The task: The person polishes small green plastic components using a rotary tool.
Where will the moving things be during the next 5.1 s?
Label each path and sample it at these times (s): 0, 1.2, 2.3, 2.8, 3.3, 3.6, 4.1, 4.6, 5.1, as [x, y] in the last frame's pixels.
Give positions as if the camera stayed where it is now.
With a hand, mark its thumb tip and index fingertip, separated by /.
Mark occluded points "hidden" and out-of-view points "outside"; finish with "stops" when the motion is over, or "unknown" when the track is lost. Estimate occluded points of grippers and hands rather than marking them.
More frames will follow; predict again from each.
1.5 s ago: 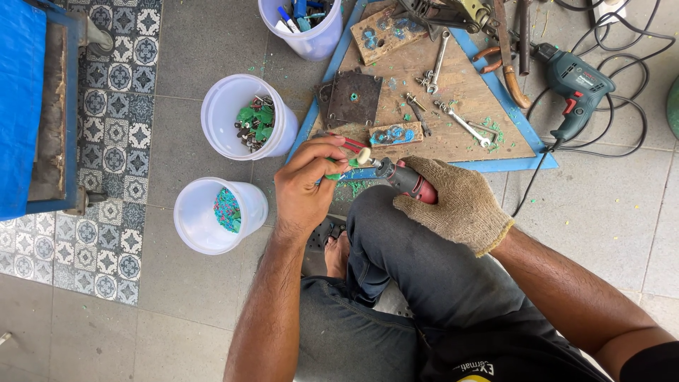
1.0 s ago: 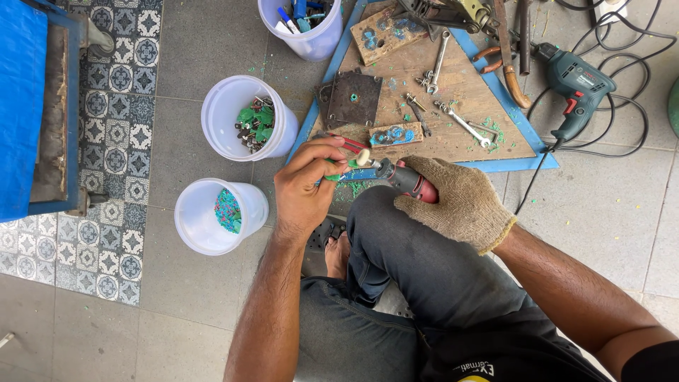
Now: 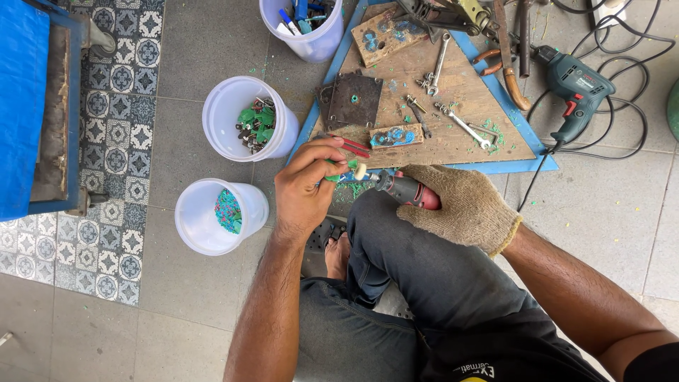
green plastic piece: [346, 169] [330, 159] [330, 161] stops
left hand: [341, 169]/[342, 168] [341, 160]/[344, 143] [347, 163]/[349, 147] [347, 163]/[348, 145] [349, 162]/[345, 144] [349, 163]/[346, 145] [348, 162]/[345, 144] [349, 163]/[345, 145] [344, 165]/[351, 148]

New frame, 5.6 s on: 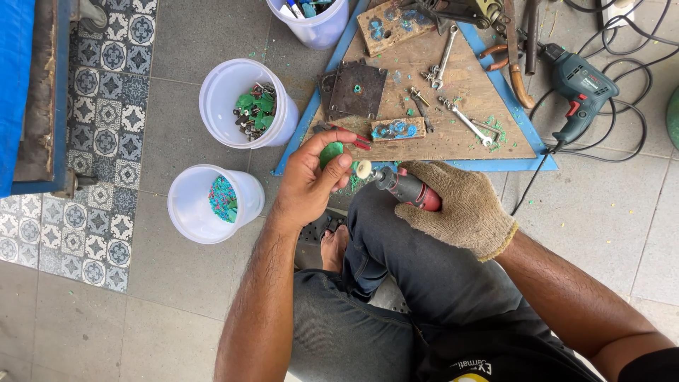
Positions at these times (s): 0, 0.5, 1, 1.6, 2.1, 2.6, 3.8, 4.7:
green plastic piece: [333, 155] [333, 155] [331, 153] [333, 154] [332, 155] [342, 143] stops
red and grey rotary tool: [410, 189] [410, 191] [410, 191] [404, 195] [404, 194] [418, 175] [416, 177] [423, 189]
left hand: [350, 159]/[356, 141] [351, 159]/[354, 139] [348, 158]/[350, 138] [350, 158]/[352, 137] [349, 158]/[351, 140] [352, 148]/[346, 114] [357, 150]/[354, 119] [356, 150]/[344, 137]
right hand: [398, 217]/[406, 163] [398, 219]/[408, 166] [400, 217]/[410, 164] [395, 225]/[400, 175] [396, 223]/[401, 172] [404, 202]/[417, 155] [402, 203]/[417, 155] [411, 210]/[419, 163]

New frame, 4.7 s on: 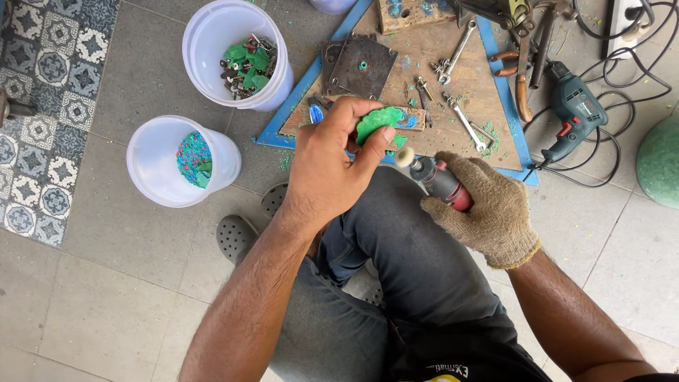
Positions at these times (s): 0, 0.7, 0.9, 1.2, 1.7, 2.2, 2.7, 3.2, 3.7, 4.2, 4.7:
green plastic piece: [380, 123] [388, 126] [389, 126] [397, 129] [397, 133] [396, 134] [399, 140] [405, 149] stops
red and grey rotary tool: [441, 185] [456, 182] [456, 189] [463, 187] [470, 188] [454, 188] [453, 192] [450, 194] [449, 193] [446, 194] [444, 196]
left hand: [390, 133]/[378, 115] [400, 134]/[387, 114] [402, 133]/[390, 114] [408, 138]/[396, 116] [399, 144]/[402, 121] [393, 140]/[402, 115] [392, 142]/[401, 113] [398, 147]/[413, 122] stops
right hand: [425, 206]/[442, 157] [435, 203]/[457, 150] [437, 212]/[456, 161] [443, 209]/[465, 155] [450, 217]/[468, 167] [437, 216]/[455, 165] [435, 219]/[446, 170] [430, 221]/[442, 167] [429, 219]/[441, 165] [426, 221]/[439, 164] [427, 223]/[439, 170]

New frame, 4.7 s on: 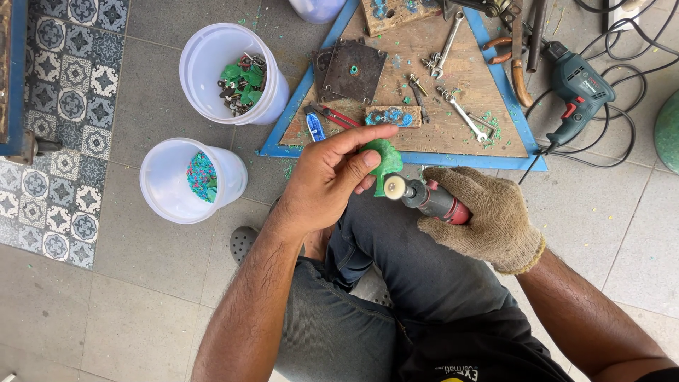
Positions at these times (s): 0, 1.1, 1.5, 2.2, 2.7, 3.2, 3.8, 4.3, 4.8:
red and grey rotary tool: [437, 202] [438, 202] [438, 206] [438, 213] [440, 208] [440, 210] [443, 206] [452, 199] [447, 198]
left hand: [379, 157]/[394, 132] [379, 158]/[397, 133] [380, 159]/[397, 134] [379, 157]/[396, 132] [381, 160]/[398, 136] [382, 163]/[399, 138] [379, 159]/[392, 139] [381, 162]/[370, 148] [379, 159]/[372, 141]
right hand: [422, 229]/[430, 176] [423, 231]/[430, 175] [424, 234]/[428, 179] [425, 240]/[426, 189] [427, 234]/[431, 180] [428, 237]/[429, 184] [428, 238]/[433, 185] [439, 218]/[445, 170] [437, 223]/[428, 177]

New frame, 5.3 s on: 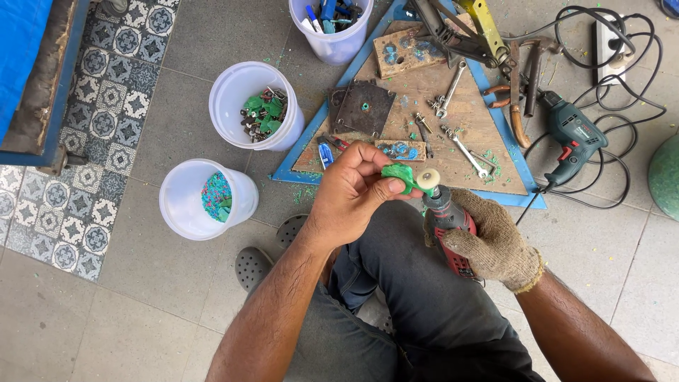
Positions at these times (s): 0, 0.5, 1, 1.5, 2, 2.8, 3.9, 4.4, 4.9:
green plastic piece: [401, 175] [404, 176] [404, 177] [405, 179] [407, 181] [396, 162] [397, 160] [395, 156] [396, 163]
red and grey rotary tool: [451, 223] [451, 222] [451, 221] [453, 223] [453, 224] [455, 201] [454, 202] [464, 200] [453, 193]
left hand: [395, 182]/[389, 167] [398, 182]/[390, 169] [399, 184]/[390, 173] [400, 185]/[389, 174] [403, 186]/[394, 175] [396, 170]/[380, 163] [393, 165]/[385, 151] [388, 167]/[377, 158] [397, 169]/[379, 166]
right hand: [440, 243]/[436, 198] [437, 243]/[437, 197] [437, 241]/[437, 197] [445, 244]/[438, 200] [448, 243]/[435, 206] [438, 223]/[456, 177] [432, 227]/[452, 177] [446, 225]/[466, 175] [434, 219]/[457, 170]

